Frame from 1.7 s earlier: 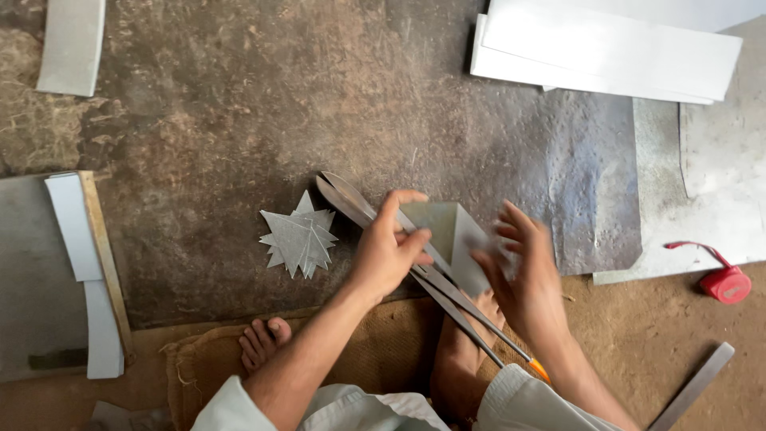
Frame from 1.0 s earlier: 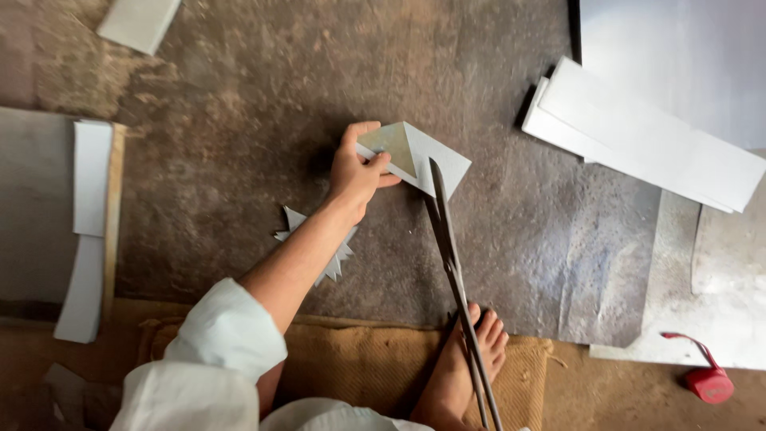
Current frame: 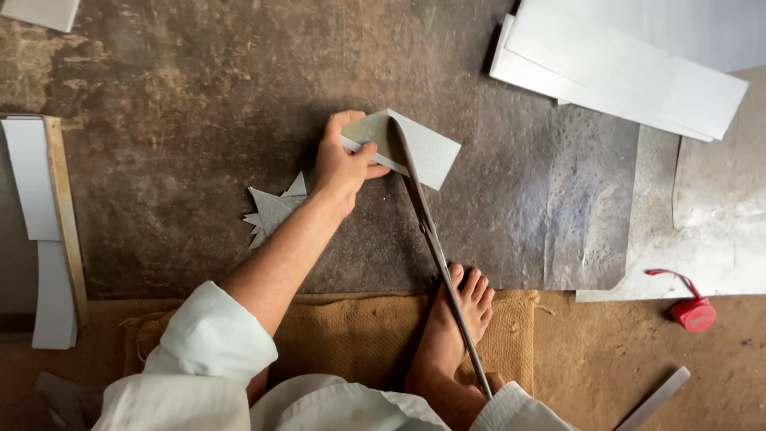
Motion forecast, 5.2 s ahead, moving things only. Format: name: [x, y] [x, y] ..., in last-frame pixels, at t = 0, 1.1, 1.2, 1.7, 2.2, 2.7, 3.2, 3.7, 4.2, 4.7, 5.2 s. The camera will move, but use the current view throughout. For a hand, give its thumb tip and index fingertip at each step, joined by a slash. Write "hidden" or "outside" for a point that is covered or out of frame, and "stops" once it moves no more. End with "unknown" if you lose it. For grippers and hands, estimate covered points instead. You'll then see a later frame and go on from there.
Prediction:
large metal shears with orange handles: [427, 227] [432, 227] [432, 227] [430, 226] [450, 229] [438, 230] [439, 230] [439, 229] [437, 230] [427, 244] [446, 267]
dull olive triangular metal template: [373, 132] [446, 261] [437, 265] [376, 159] [372, 94] [400, 129] [401, 135] [409, 160] [406, 162] [390, 185] [288, 203]
four-sided shiny sheet metal piece: [430, 152] [448, 183] [448, 183] [448, 183] [448, 183] [448, 183] [448, 183] [448, 183] [448, 183] [448, 183] [440, 177]
left hand: [371, 146]/[362, 117] [442, 278]/[429, 246] [440, 276]/[422, 240] [369, 173]/[369, 130] [371, 110]/[362, 67] [399, 150]/[393, 112] [398, 154]/[393, 114] [404, 174]/[401, 135] [404, 177]/[400, 140] [379, 195]/[385, 154] [274, 204]/[270, 190]
right hand: [453, 285]/[458, 273] [468, 303]/[473, 289] [463, 296]/[466, 288] [473, 291]/[494, 267] [463, 291]/[472, 267] [460, 290]/[467, 276] [459, 293]/[467, 274] [460, 298]/[467, 273] [460, 293]/[466, 276] [459, 293]/[464, 278] [442, 210]/[457, 209]

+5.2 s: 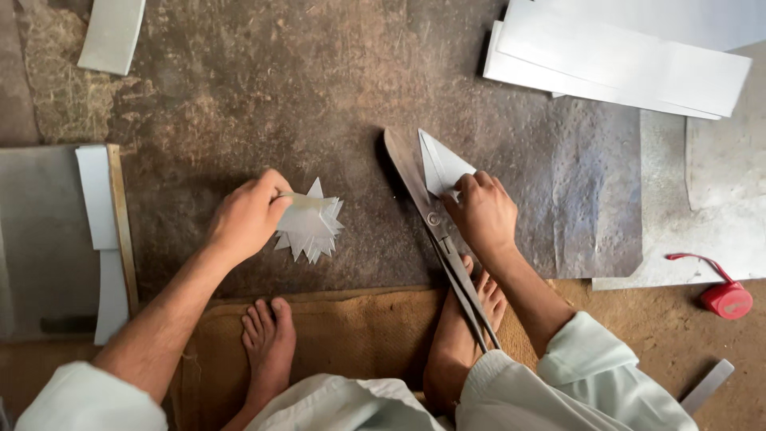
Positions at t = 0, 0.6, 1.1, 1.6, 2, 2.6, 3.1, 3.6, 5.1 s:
large metal shears with orange handles: [433, 219] [433, 219] [433, 219] [433, 219] [430, 211] [438, 218] [440, 221] [441, 216] [269, 258]
dull olive triangular metal template: [302, 199] [336, 192] [432, 184] [436, 214] [402, 148] [392, 126] [400, 141] [409, 164] [255, 211]
four-sided shiny sheet metal piece: [440, 165] [437, 168] [456, 204] [453, 244] [431, 152] [422, 118] [431, 135] [440, 156] hidden
left hand: [289, 200]/[285, 188] [332, 190]/[328, 172] [421, 187]/[410, 150] [427, 215]/[413, 184] [391, 152]/[389, 122] [386, 134]/[381, 113] [396, 150]/[393, 131] [405, 170]/[401, 149] [242, 215]/[244, 208]
right hand: [447, 201]/[462, 198] [438, 203]/[456, 154] [479, 209]/[473, 201] [449, 240]/[450, 209] [472, 264]/[487, 250] [466, 268]/[480, 262] [469, 275]/[476, 264] [471, 272]/[477, 265] [401, 148]/[403, 104]

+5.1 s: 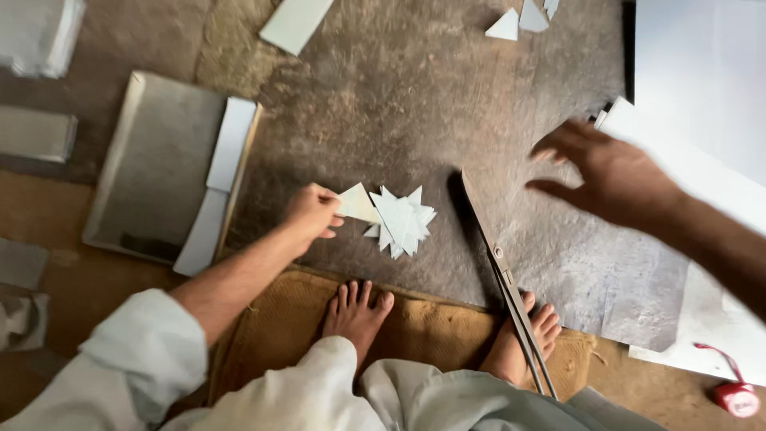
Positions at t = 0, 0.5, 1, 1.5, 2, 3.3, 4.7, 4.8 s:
dull olive triangular metal template: [357, 204] [297, 225] stops
stack of small metal triangles: [401, 221] [405, 230] [415, 240] [426, 258] [430, 250] [390, 257] [389, 250] [392, 246]
left hand: [338, 204]/[337, 199] [395, 245]/[396, 189] [410, 250]/[385, 229] [413, 279]/[396, 253] [411, 254]/[411, 234] [389, 251]/[390, 217] [376, 240]/[378, 209] [378, 234]/[375, 205]
right hand: [529, 189]/[535, 157] [411, 254]/[414, 198] [423, 257]/[426, 209] [430, 279]/[444, 241] [430, 263]/[438, 254] [377, 277]/[381, 233] [387, 258]/[390, 225] [388, 253]/[393, 222]

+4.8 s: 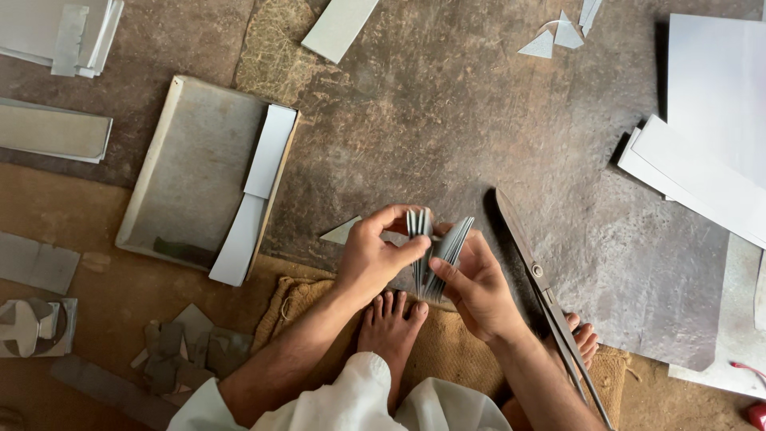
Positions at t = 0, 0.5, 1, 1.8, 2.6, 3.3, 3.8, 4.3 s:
stack of small metal triangles: [440, 255] [460, 254] [448, 262] [452, 262] [460, 257] [451, 254] [443, 258] [409, 200]
left hand: [425, 242]/[422, 214] [389, 175]/[369, 149] [452, 258]/[455, 215] [445, 253]/[450, 217] [436, 232]/[433, 206] [445, 240]/[447, 197] [439, 251]/[445, 220] [407, 195]/[405, 164]
right hand: [437, 263]/[440, 231] [450, 261]/[454, 233] [440, 276]/[435, 236] [451, 274]/[442, 231] [454, 258]/[447, 231] [441, 267]/[440, 230] [437, 269]/[432, 232] [395, 218]/[418, 182]

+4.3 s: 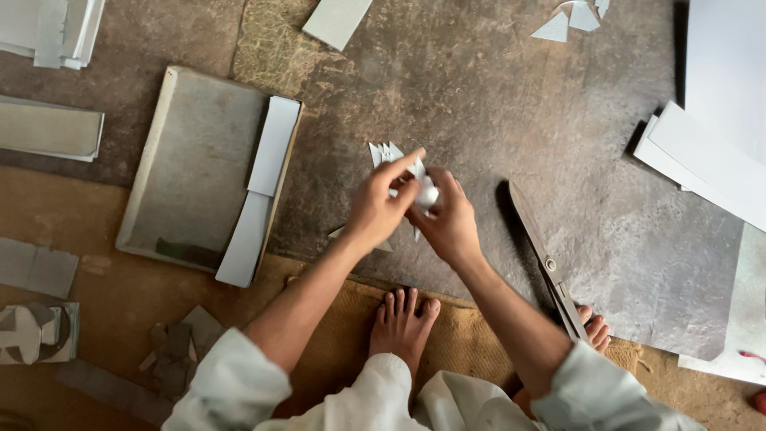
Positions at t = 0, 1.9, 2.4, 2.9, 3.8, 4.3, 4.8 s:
dull olive triangular metal template: [340, 233] hidden hidden hidden [758, 251] [649, 269] [532, 221]
stack of small metal triangles: [419, 194] [351, 145] stops
rectangular sheet metal strip: [716, 164] [716, 164] [715, 184] [677, 234] [648, 254] [549, 323] [516, 257]
rectangular sheet metal strip: [692, 182] [692, 182] [723, 207] [694, 263] [668, 249] stops
large shiny metal sheet: [730, 72] [730, 72] [730, 72] [730, 72] [730, 72] [730, 72] outside
left hand: [417, 189]/[414, 157] [306, 232]/[324, 219] unknown
right hand: [405, 214]/[428, 175] [676, 252]/[693, 222] [656, 155]/[674, 128] [637, 234]/[700, 197] [695, 252]/[691, 239] [644, 249]/[637, 239] outside

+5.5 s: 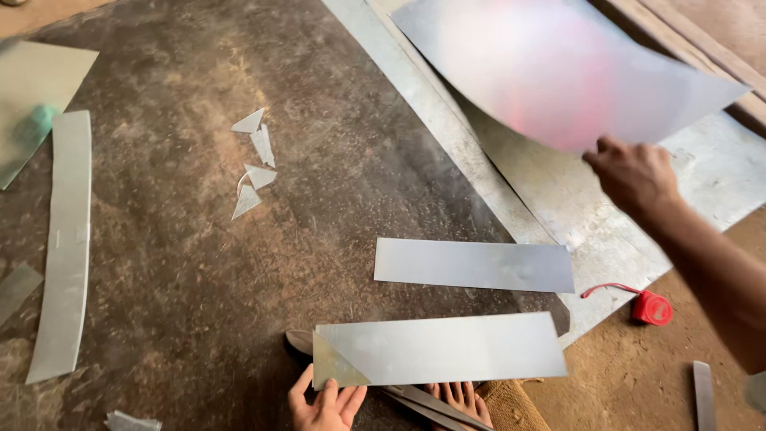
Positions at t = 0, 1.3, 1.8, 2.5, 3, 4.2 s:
large metal shears with orange handles: [401, 393] [401, 393] [382, 373] [396, 358] [395, 362] [387, 357]
dull olive triangular metal template: [333, 363] [358, 395] [319, 352] [306, 315] [312, 313] [328, 336]
rectangular sheet metal strip: [439, 350] [459, 393] [408, 333] [401, 291] [406, 295] [430, 312]
large shiny metal sheet: [557, 72] hidden [454, 184] stops
left hand: [327, 379]/[313, 367] [361, 416]/[347, 402] [319, 369]/[303, 341] [304, 329]/[288, 305] [315, 328]/[300, 303] [328, 352]/[313, 328]
right hand: [541, 230]/[534, 211] outside/[377, 410] [438, 400]/[431, 377] [436, 391]/[440, 383] [434, 395]/[434, 382] [442, 396]/[440, 378]

